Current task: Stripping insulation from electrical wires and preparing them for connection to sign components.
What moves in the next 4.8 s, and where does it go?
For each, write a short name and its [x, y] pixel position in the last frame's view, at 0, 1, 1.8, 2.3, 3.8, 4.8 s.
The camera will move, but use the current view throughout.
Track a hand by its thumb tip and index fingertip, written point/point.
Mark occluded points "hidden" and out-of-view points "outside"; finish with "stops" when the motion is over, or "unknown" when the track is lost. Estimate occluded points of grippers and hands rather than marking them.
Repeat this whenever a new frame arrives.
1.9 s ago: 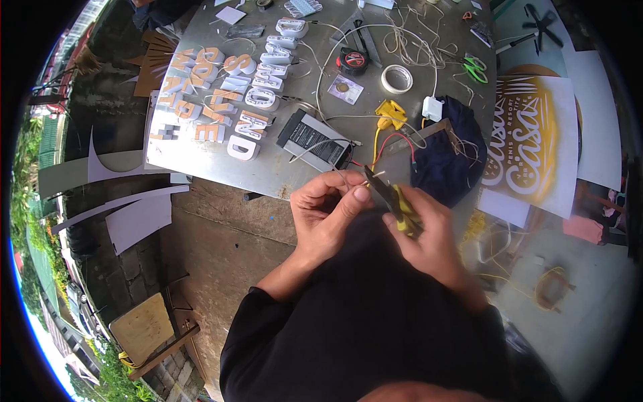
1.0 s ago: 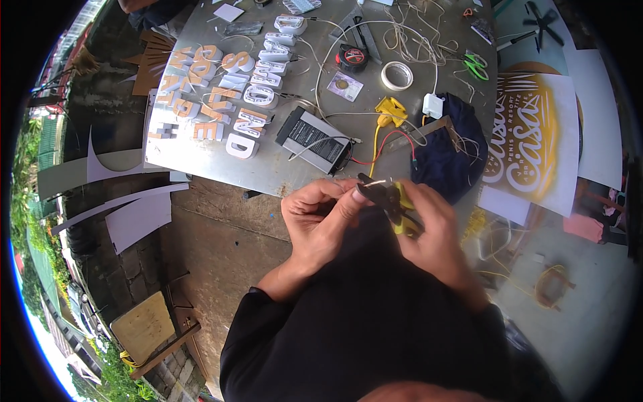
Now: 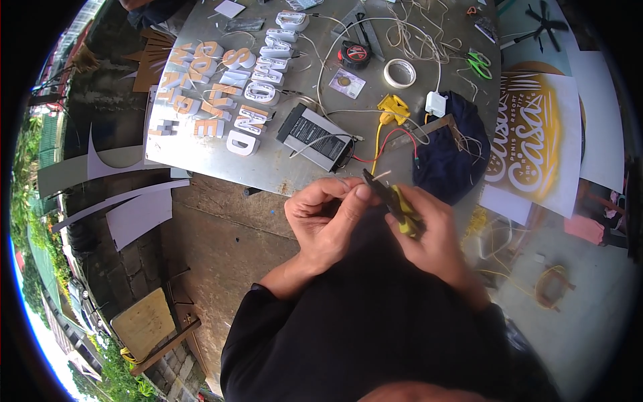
yellow-handled wire stripper: [396, 204] [394, 203] [398, 211] [396, 211] [390, 266] [388, 289]
short piece of pale wire: [365, 184] [358, 185] [366, 194] [364, 197] [335, 284] [314, 342]
left hand: [362, 193]/[356, 198] [357, 192]/[356, 197] [363, 204]/[358, 205] [365, 202]/[360, 206] [334, 286]/[319, 298] [319, 343]/[330, 343]
right hand: [397, 223]/[397, 186] [395, 222]/[395, 184] [390, 227]/[391, 200] [395, 220]/[397, 198] [396, 268]/[396, 254] [397, 297]/[384, 283]

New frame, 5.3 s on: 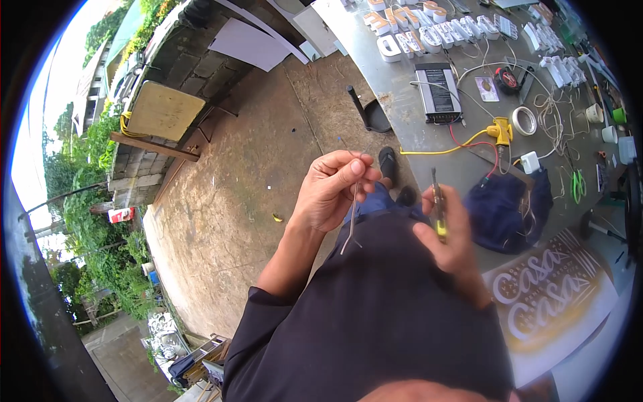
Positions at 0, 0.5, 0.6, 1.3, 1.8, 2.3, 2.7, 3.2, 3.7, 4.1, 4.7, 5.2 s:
yellow-handled wire stripper: [439, 206] [464, 200] [468, 193] [441, 205] [437, 212] [437, 206] [433, 200] [431, 197] [430, 192] [426, 201] [412, 207] [386, 244]
short piece of pale wire: [355, 199] [420, 175] [428, 174] [417, 186] [415, 192] [420, 186] [409, 178] [408, 175] [406, 169] [404, 174] [390, 184] [353, 235]
left hand: [356, 160]/[367, 159] [424, 174]/[415, 179] [429, 176]/[420, 180] [413, 186]/[413, 186] [409, 195]/[407, 197] [413, 190]/[412, 188] [411, 175]/[415, 174] [410, 171]/[413, 176] [407, 166]/[410, 175] [405, 174]/[404, 177] [389, 182]/[393, 195] [361, 236]/[340, 248]
right hand: [419, 226]/[428, 194] [439, 229]/[440, 175] [441, 225]/[443, 171] [435, 216]/[449, 183] [433, 221]/[446, 186] [430, 221]/[437, 194] [428, 217]/[434, 194] [430, 213]/[434, 190] [429, 209]/[436, 185] [420, 216]/[425, 200] [409, 223]/[413, 207] [387, 254]/[390, 237]

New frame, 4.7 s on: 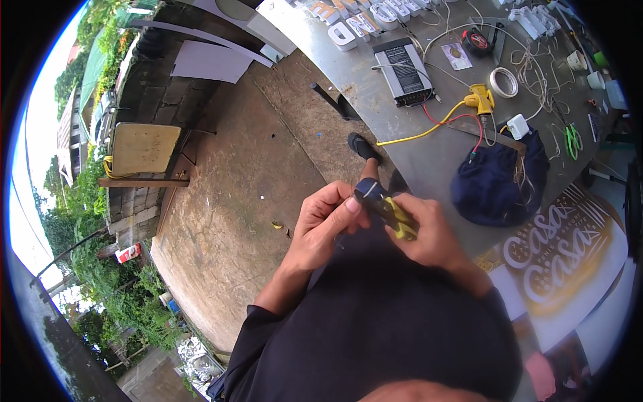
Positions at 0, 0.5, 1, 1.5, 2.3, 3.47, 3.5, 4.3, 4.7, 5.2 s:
yellow-handled wire stripper: [390, 211] [371, 254] [378, 223] [366, 214] [446, 170] [455, 172] [455, 172] [455, 172] [453, 171] [447, 185]
short piece of pale wire: [356, 199] [331, 256] [261, 236] [304, 197] [357, 181] [394, 187] [393, 188] [379, 178] [372, 171] [375, 171]
left hand: [354, 198]/[362, 209] [338, 256]/[321, 270] [256, 239]/[259, 252] [326, 199]/[323, 189] [346, 154]/[371, 145] [388, 194]/[395, 173] [388, 197]/[394, 178] [378, 178]/[379, 181] [367, 171]/[370, 172] [372, 169]/[376, 172]
right hand: [391, 228]/[392, 210] [375, 262]/[374, 245] [375, 243]/[382, 230] [377, 234]/[377, 204] [441, 179]/[461, 159] [401, 193]/[399, 187] [400, 195]/[399, 189] [433, 175]/[448, 158] [438, 185]/[456, 164] [442, 194]/[435, 179]

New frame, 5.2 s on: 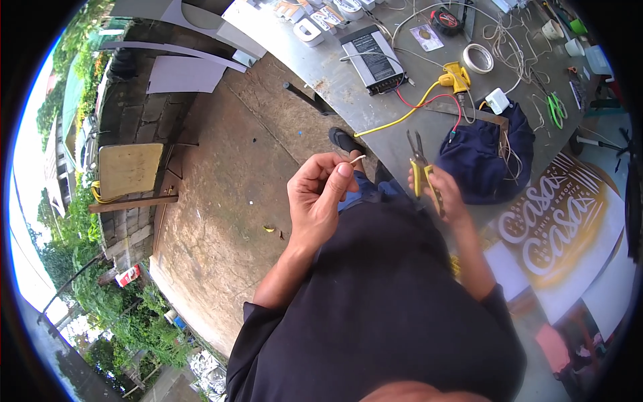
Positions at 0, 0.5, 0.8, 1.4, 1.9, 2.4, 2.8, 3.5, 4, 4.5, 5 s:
yellow-handled wire stripper: [422, 169] [410, 182] [409, 179] [381, 192] [366, 199] [289, 224] [317, 211] [320, 197] [341, 209] [299, 212] [292, 212]
short piece of pale wire: [349, 164] [343, 156] [342, 161] [330, 173] [325, 182] [321, 209] [342, 214] [338, 211] [348, 210] [335, 212] [328, 212]
left hand: [345, 162]/[350, 165] [341, 154]/[346, 157] [338, 161]/[342, 163] [327, 177]/[329, 174] [323, 183]/[327, 181] [316, 211]/[320, 199] [336, 213]/[334, 208] [336, 213]/[326, 212] [355, 210]/[340, 196] [338, 213]/[328, 200] [332, 212]/[328, 203]
right hand: [426, 178]/[417, 164] [405, 198]/[394, 182] [400, 194]/[396, 181] [384, 217]/[374, 178] [378, 205]/[385, 175] [392, 203]/[390, 170] [380, 208]/[389, 175] [390, 209]/[385, 174] [360, 230]/[367, 219] [380, 208]/[375, 186] [381, 199]/[382, 180]

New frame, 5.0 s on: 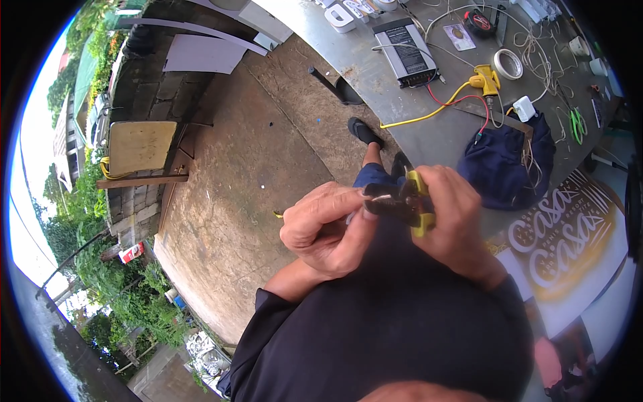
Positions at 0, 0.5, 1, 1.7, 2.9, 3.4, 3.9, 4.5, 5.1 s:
yellow-handled wire stripper: [407, 201] [403, 196] [402, 199] [402, 192] [401, 187] [402, 183] [404, 187] [388, 230] [388, 221]
short piece of pale wire: [366, 203] [370, 188] [374, 187] [362, 188] [359, 179] [361, 176] [366, 176] [358, 230] [355, 224]
left hand: [370, 203]/[368, 193] [372, 194]/[365, 176] [377, 194]/[368, 179] [366, 189]/[362, 179] [361, 182]/[356, 186] [363, 178]/[359, 181] [365, 180]/[363, 177] [361, 227]/[366, 226] [358, 227]/[345, 241]
right hand: [414, 194]/[419, 174] [393, 209]/[400, 195] [390, 226]/[395, 225] [413, 198]/[414, 174] [409, 194]/[409, 172] [412, 191]/[411, 169] [412, 194]/[414, 177] [391, 235]/[389, 213] [382, 227]/[388, 209]

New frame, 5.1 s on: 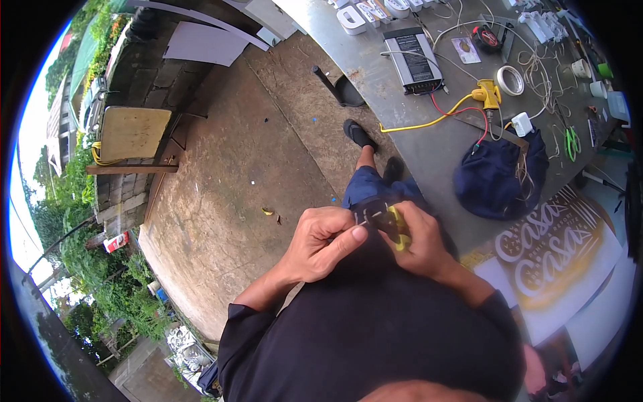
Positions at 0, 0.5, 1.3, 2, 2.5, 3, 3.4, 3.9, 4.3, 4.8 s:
yellow-handled wire stripper: [389, 223] [406, 219] [381, 212] [406, 191] [404, 188] [406, 185] [404, 196] [396, 204] [396, 200] [399, 192]
short piece of pale wire: [360, 224] [333, 236] [320, 168] [316, 162] [337, 154] [365, 169] [365, 187] [357, 195] [359, 190] [367, 180]
left hand: [364, 227]/[348, 241] [325, 242]/[305, 252] [357, 195]/[305, 194] [310, 165]/[332, 173] [330, 160]/[339, 157] [359, 174]/[364, 170] [361, 189]/[365, 177] [352, 199]/[350, 191] [357, 194]/[353, 191] [363, 183]/[366, 185]
right hand: [383, 229]/[390, 212] [408, 209]/[406, 211] [392, 222]/[396, 196] [403, 203]/[414, 175] [397, 201]/[407, 174] [402, 197]/[413, 167] [399, 203]/[413, 170] [404, 218]/[406, 174] [401, 211]/[404, 181] [393, 208]/[402, 190]

